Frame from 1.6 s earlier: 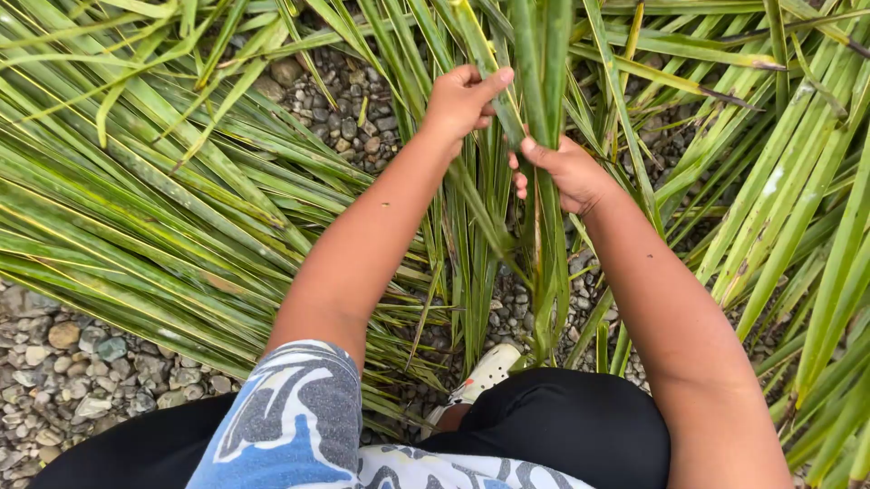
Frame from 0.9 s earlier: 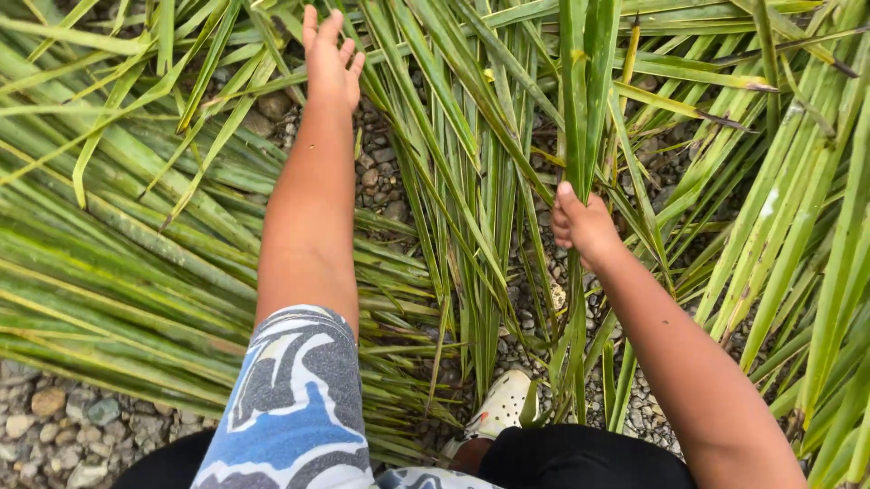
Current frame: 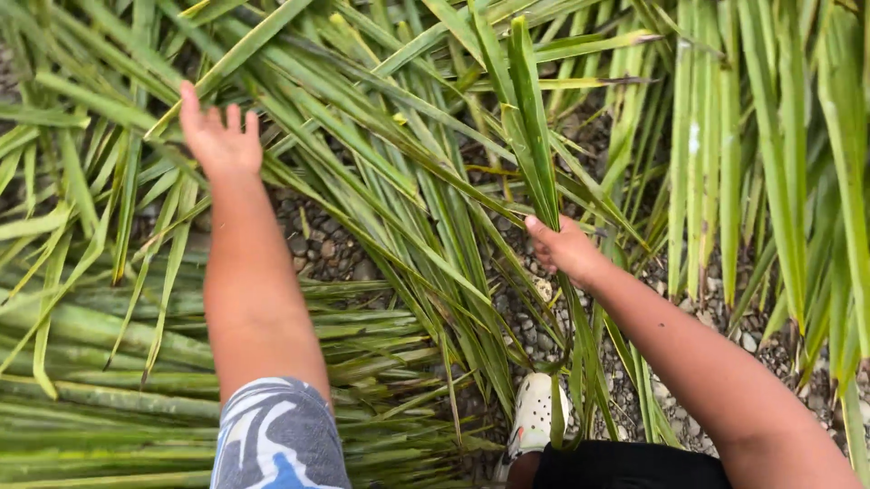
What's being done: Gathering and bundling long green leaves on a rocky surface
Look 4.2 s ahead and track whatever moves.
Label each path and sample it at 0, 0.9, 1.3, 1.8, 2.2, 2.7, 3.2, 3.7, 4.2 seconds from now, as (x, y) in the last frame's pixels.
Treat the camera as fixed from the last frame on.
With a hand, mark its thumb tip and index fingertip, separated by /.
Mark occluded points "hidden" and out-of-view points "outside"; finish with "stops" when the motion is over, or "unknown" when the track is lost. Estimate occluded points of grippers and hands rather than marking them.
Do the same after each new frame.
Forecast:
bundle of long green leaves: (544, 190) (573, 198) (606, 213) (614, 229) (485, 229) (480, 225) (524, 215) (521, 217) (516, 239)
long green leaf: (245, 52) (262, 131) (133, 194) (195, 268) (411, 246) (443, 203) hidden hidden hidden
long green leaf: hidden hidden hidden hidden hidden hidden hidden (407, 200) (490, 242)
left hand: (184, 86)/(188, 100) (109, 207)/(116, 219) outside (16, 296)/(33, 299) (357, 152)/(350, 135) (409, 163)/(403, 163) (375, 206)/(391, 166) (451, 223)/(456, 213) (538, 325)/(544, 322)
right hand: (529, 222)/(561, 212) (549, 221)/(561, 234) (570, 203)/(577, 185) (579, 198)/(575, 201) (462, 238)/(450, 234) (462, 226)/(471, 205) (490, 198)/(504, 199) (491, 189)/(494, 203) (488, 198)/(465, 208)

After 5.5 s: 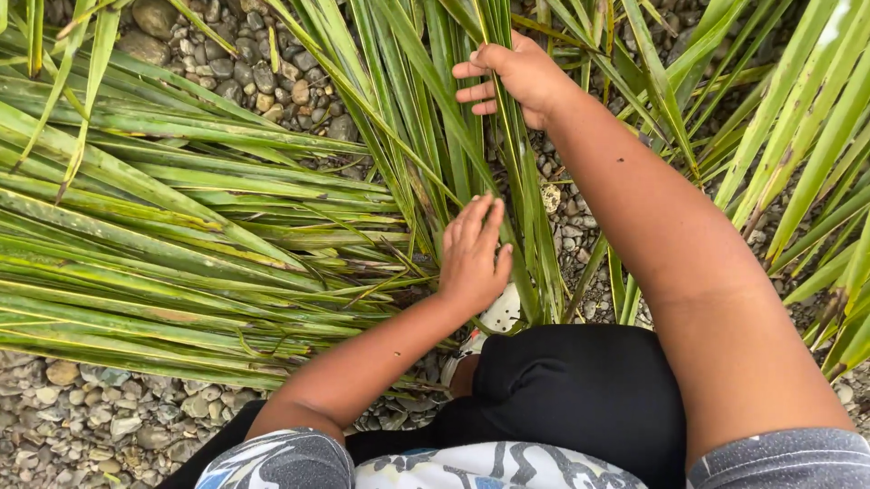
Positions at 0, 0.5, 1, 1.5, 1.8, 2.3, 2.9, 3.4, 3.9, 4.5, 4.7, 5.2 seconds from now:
bundle of long green leaves: (514, 122) (502, 109) (504, 107) (505, 111) (477, 109) (475, 110) (454, 122) (500, 116) (557, 128) (514, 128) (509, 132) (526, 134)
long green leaf: hidden (338, 60) (393, 117) (440, 108) hidden hidden hidden hidden hidden hidden hidden hidden
left hand: (509, 246)/(499, 198) (371, 78)/(355, 62) (418, 148)/(370, 113) (512, 269)/(516, 248) (494, 243)/(496, 228) (306, 23)/(319, 32) (515, 262)/(515, 252) (399, 116)/(408, 116) unknown
right hand: (476, 51)/(490, 38) (458, 66)/(510, 44) (469, 52)/(485, 44) (453, 55)/(481, 28) (432, 90)/(476, 43) (422, 74)/(470, 36) (389, 96)/(426, 47) (450, 88)/(439, 57) (521, 88)/(543, 62) (465, 67)/(509, 27) (461, 63)/(505, 26) (482, 82)/(526, 33)

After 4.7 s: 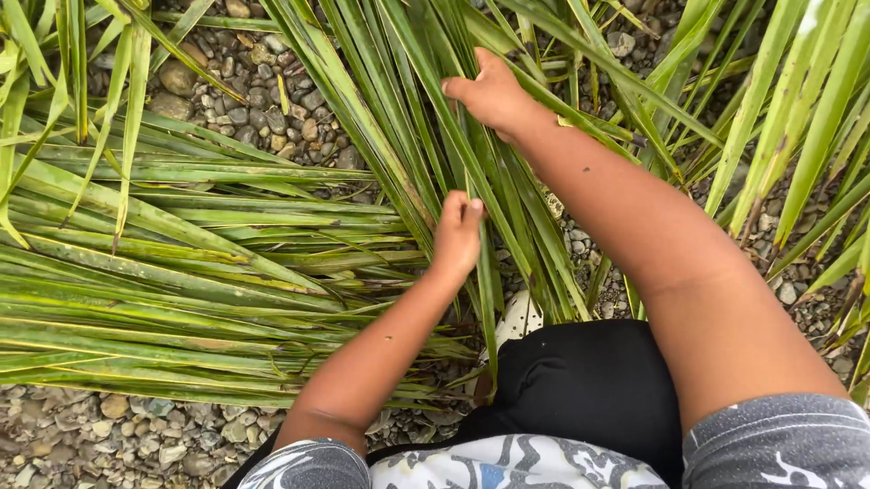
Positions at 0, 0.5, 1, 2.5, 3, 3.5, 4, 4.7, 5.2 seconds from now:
bundle of long green leaves: (496, 143) (510, 143) (521, 145) (561, 109) (555, 116) (522, 121) (541, 122) (549, 126) (535, 135)
left hand: (476, 198)/(475, 213) (416, 159)/(423, 149) (427, 104)/(409, 118) (445, 38)/outside (476, 112)/(483, 88) (516, 212)/(516, 210) (446, 59)/(415, 21) (530, 234)/(532, 201) (511, 231)/(522, 228)
right hand: (443, 86)/(482, 47) (462, 101)/(500, 52) (470, 111)/(511, 77) (519, 82)/(535, 56) (512, 87)/(532, 57) (475, 74)/(504, 32) (504, 73)/(504, 49) (515, 83)/(542, 51) (501, 86)/(546, 44)

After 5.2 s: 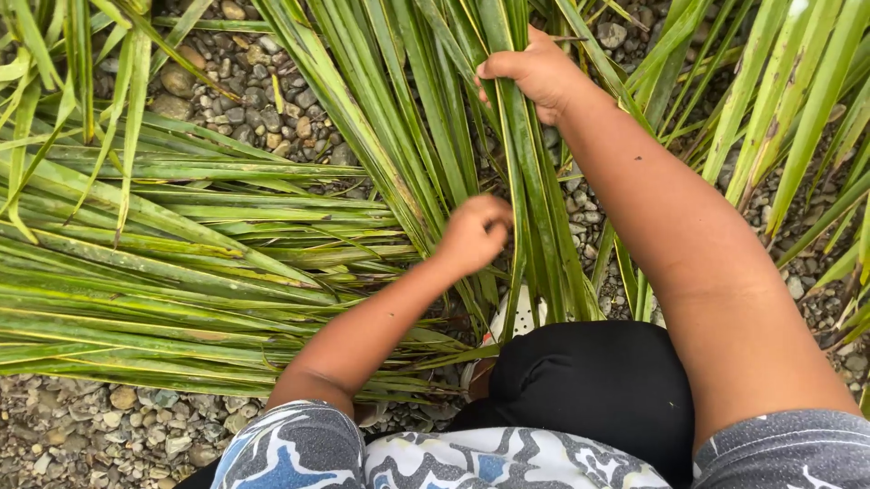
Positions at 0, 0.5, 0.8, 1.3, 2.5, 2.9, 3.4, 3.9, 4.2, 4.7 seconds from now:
bundle of long green leaves: (519, 122) (529, 119) (522, 116) (504, 116) (499, 111) (493, 122) (518, 118) (500, 116) (483, 125) (499, 127)
left hand: (498, 220)/(510, 217) (492, 46)/(459, 29) (464, 62)/(450, 52) (471, 89)/(474, 73) (496, 236)/(504, 205) (458, 186)/(468, 179) (437, 64)/(402, 55) (470, 116)/(445, 96) (474, 153)/(463, 155) (425, 109)/(391, 99)
right hand: (481, 73)/(529, 31) (490, 63)/(508, 44) (482, 59)/(528, 36) (460, 61)/(509, 32) (454, 67)/(506, 35) (444, 78)/(496, 41) (472, 69)/(524, 38) (449, 67)/(508, 34) (434, 81)/(483, 33) (457, 93)/(481, 56)

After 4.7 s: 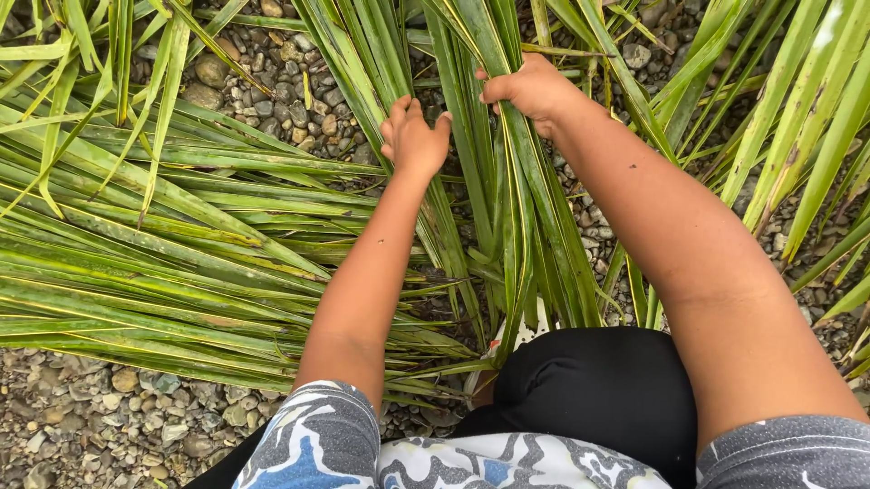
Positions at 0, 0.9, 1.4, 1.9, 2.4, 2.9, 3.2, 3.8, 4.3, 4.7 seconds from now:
left hand: (448, 114)/(415, 102) (472, 116)/(466, 99) (493, 129)/(491, 116) (487, 144)/(474, 133) (493, 126)/(498, 120) (454, 117)/(424, 103) (481, 140)/(475, 124) (431, 142)/(418, 124) (480, 144)/(476, 128) (498, 114)/(491, 116)
right hand: (483, 99)/(508, 66) (496, 100)/(547, 60) (492, 96)/(540, 61) (494, 102)/(543, 61) (482, 98)/(531, 58) (488, 105)/(527, 66) (486, 104)/(528, 69) (477, 113)/(522, 59) (471, 112)/(520, 70) (492, 131)/(533, 84)

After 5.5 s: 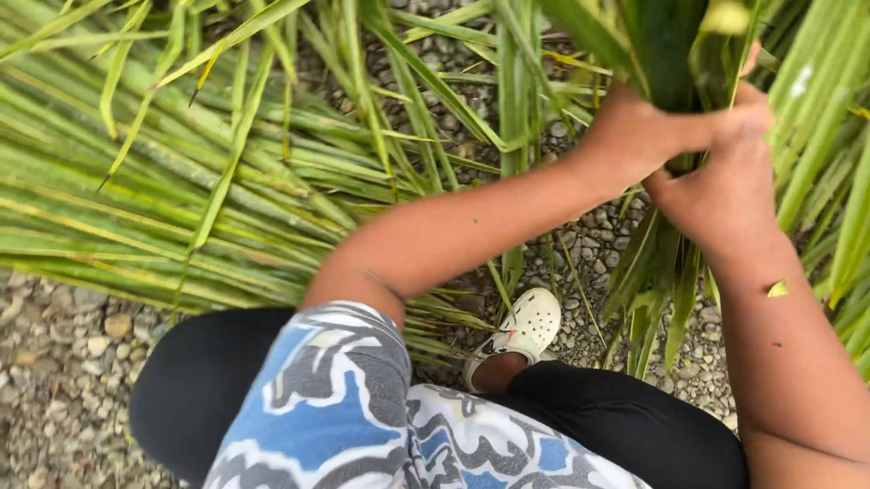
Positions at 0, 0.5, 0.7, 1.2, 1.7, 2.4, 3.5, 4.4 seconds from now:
bundle of long green leaves: (680, 115) (269, 107) (189, 138) (143, 210) (177, 206) (190, 168) stops
small bunch of green leaves: hidden hidden hidden hidden hidden (468, 55) (522, 129) (477, 138)
left hand: (745, 123)/(742, 54) (268, 70)/(259, 49) (159, 90)/(167, 92) (45, 140)/outside (136, 150)/(26, 158) (380, 110)/(373, 103) (473, 235)/(461, 223) (451, 292)/(446, 291)
right hand: (656, 156)/(710, 84) (338, 154)/(315, 54) (252, 178)/(224, 100) (223, 267)/(175, 180) (239, 273)/(210, 228) (433, 102)/(424, 99) (551, 60)/(547, 63) (481, 83)/(488, 88)

